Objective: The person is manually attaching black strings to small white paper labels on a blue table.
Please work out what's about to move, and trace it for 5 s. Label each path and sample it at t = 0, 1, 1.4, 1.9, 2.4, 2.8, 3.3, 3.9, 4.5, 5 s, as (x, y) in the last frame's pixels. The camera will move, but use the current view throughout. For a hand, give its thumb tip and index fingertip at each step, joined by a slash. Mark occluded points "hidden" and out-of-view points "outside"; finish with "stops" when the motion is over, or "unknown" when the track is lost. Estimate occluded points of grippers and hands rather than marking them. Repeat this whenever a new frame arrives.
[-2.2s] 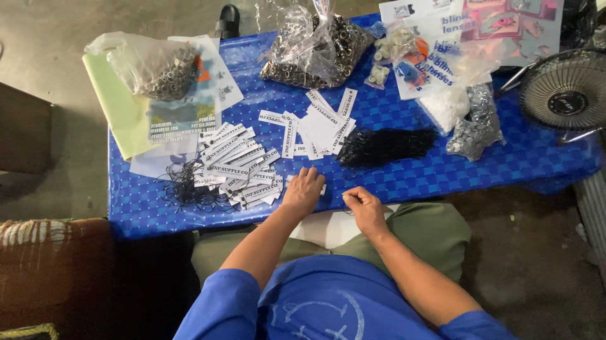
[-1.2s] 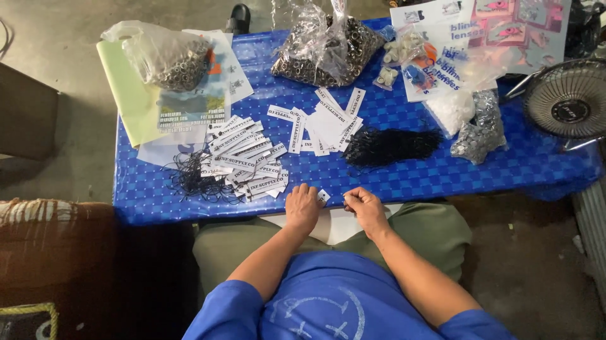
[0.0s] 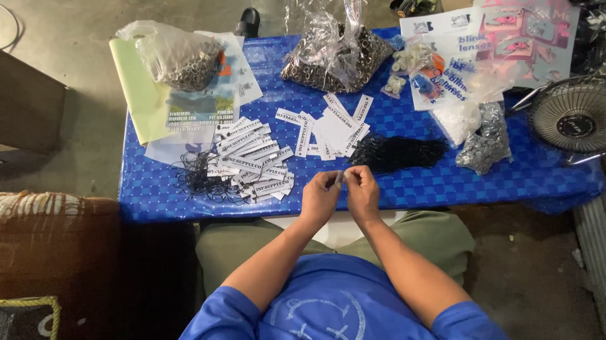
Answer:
white paper label: (339, 180) (337, 211) (342, 189) (342, 193) (337, 189) (250, 157) (242, 164) stops
black string: (343, 179) (338, 189) (330, 186) (304, 179) (315, 195) (217, 169) hidden hidden hidden hidden
left hand: (340, 182)/(340, 176) (334, 186)/(336, 191) (321, 179)/(323, 182) (252, 158)/(256, 163) (307, 200)/(305, 201) (242, 160)/(240, 161) (213, 155)/(194, 138) (334, 202)/(327, 194) (336, 196)/(332, 196) (317, 208)/(319, 205)
right hand: (346, 174)/(346, 176) (340, 189)/(339, 192) (336, 191)/(339, 182) (335, 198)/(337, 183) (334, 198)/(336, 185) (297, 165)/(300, 148) (368, 185)/(367, 178) (348, 201)/(344, 189) (344, 198)/(338, 204) (380, 182)/(373, 181)

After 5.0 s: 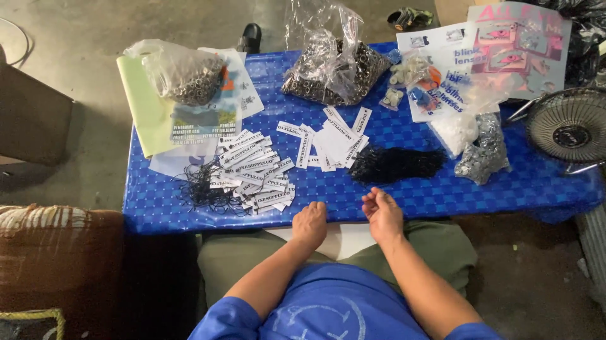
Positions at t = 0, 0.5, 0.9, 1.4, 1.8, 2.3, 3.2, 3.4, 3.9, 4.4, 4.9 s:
white paper label: (304, 149) (304, 149) (304, 149) (304, 149) (306, 148) (305, 145) (328, 203) (332, 205) (326, 207) (329, 210) (332, 209)
black string: (347, 203) (352, 196) (359, 187) (353, 205) (352, 202) (352, 201) (332, 195) (334, 194) (333, 193) (336, 195) (333, 203)
left hand: (318, 219)/(320, 216) (322, 218)/(319, 217) (321, 191)/(315, 185) (311, 160)/(296, 158) (308, 163)/(298, 162) (305, 158)/(298, 158) (319, 194)/(321, 186) (332, 194)/(332, 193) (331, 195)/(332, 192) (333, 201)/(335, 194) (330, 203)/(330, 205)
right hand: (380, 193)/(373, 191) (383, 177)/(382, 176) (360, 187)/(357, 184) (349, 199)/(345, 200) (347, 198)/(344, 198) (348, 197)/(344, 197) (334, 197)/(330, 192) (335, 195)/(331, 196) (333, 198)/(330, 201) (337, 198)/(334, 204) (335, 206)/(332, 212)

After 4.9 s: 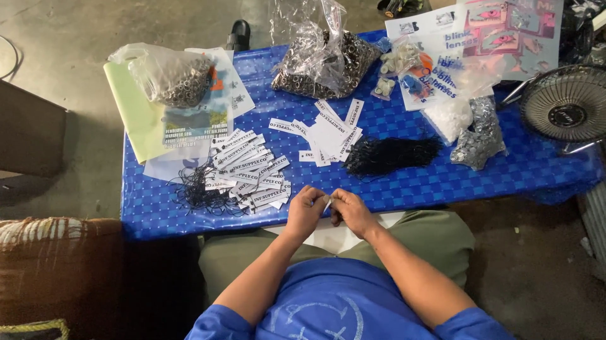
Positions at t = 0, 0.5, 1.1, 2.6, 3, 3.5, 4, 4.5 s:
white paper label: (328, 205) (333, 203) (328, 204) (332, 204) (327, 205) (234, 164) (241, 177) (241, 177)
black string: (329, 198) (332, 194) (326, 198) (304, 199) (305, 202) (204, 177) hidden hidden
left hand: (326, 199)/(325, 201) (329, 199)/(329, 191) (324, 198)/(328, 195) (295, 201)/(292, 197) (309, 204)/(307, 208) (221, 162)/(215, 165) (212, 161)/(188, 144) (319, 199)/(315, 185)
right hand: (331, 202)/(328, 208) (336, 194)/(332, 196) (330, 195)/(328, 201) (339, 199)/(337, 196) (341, 197)/(338, 192) (378, 183)/(377, 181) (359, 191)/(360, 181) (346, 198)/(341, 183)

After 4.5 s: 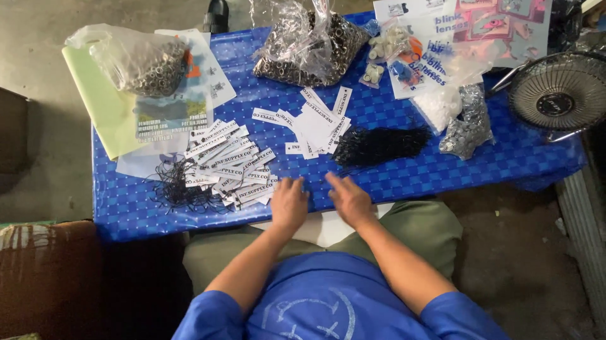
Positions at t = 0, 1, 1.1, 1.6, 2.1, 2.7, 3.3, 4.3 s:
black string: hidden (322, 199) (321, 199) (330, 192) (346, 177) (337, 186) (337, 184) (340, 196)
left hand: (307, 193)/(302, 179) (317, 208)/(313, 208) (312, 211)/(306, 210) (301, 218)/(297, 218) (312, 206)/(302, 201) (318, 157)/(310, 135) (316, 143)/(329, 129) (299, 156)/(294, 146)
right hand: (334, 191)/(329, 176) (333, 186)/(329, 188) (340, 184)/(334, 185) (362, 171)/(358, 170) (352, 175)/(348, 172) (335, 185)/(332, 184) (338, 181)/(334, 183) (337, 195)/(336, 201)

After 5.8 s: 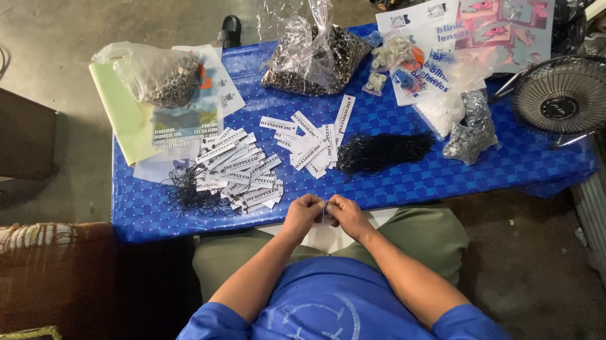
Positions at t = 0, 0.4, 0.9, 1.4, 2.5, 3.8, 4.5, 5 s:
white paper label: (323, 212) (323, 220) (321, 202) (335, 198) (290, 173) hidden hidden hidden
black string: (326, 204) (324, 202) (314, 200) (298, 193) (254, 188) hidden hidden hidden
left hand: (322, 205)/(324, 206) (321, 204)/(323, 206) (304, 196)/(308, 197) (246, 184)/(248, 186) (276, 182)/(274, 186) (265, 172)/(269, 175) (324, 192)/(319, 192) (323, 215)/(319, 213)
right hand: (327, 207)/(327, 212) (326, 207)/(326, 211) (323, 208)/(326, 199) (329, 204)/(333, 192) (349, 189)/(352, 177) (348, 191)/(348, 179) (338, 198)/(334, 198) (347, 190)/(342, 193)

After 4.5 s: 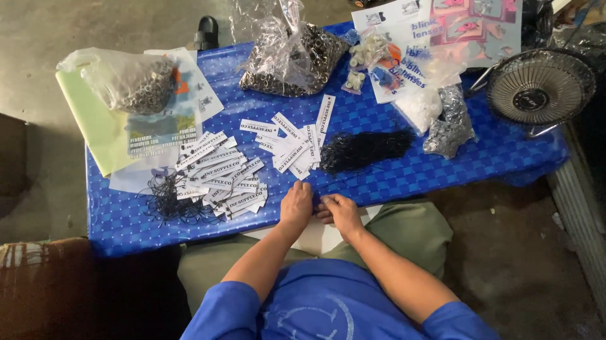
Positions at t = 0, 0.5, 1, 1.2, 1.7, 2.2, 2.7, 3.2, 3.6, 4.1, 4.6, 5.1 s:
white paper label: (294, 157) (294, 157) (294, 157) (294, 157) (294, 157) (294, 157) (297, 149) (287, 148) (308, 203) (307, 209) (310, 213) (309, 217)
black string: (316, 201) (318, 208) (324, 199) (328, 198) (326, 192) (330, 186) (325, 194) (329, 195) (318, 202) (316, 206) (317, 205) (312, 209)
left hand: (310, 194)/(304, 194) (310, 217)/(306, 215) (302, 225)/(299, 223) (303, 225)/(300, 224) (299, 215)/(294, 216) (290, 174)/(278, 162) (287, 165)/(281, 165) (282, 161)/(280, 161) (308, 218)/(304, 207) (306, 220)/(308, 204) (310, 222)/(315, 205) (307, 212)/(311, 209)
right hand: (324, 200)/(320, 199) (332, 190)/(328, 193) (350, 181)/(344, 179) (354, 179)/(350, 178) (356, 175)/(352, 173) (338, 185)/(334, 182) (335, 185)/(330, 183) (337, 187)/(333, 187) (316, 202)/(320, 204) (317, 206)/(315, 208) (320, 205)/(318, 210) (316, 211)/(314, 218)

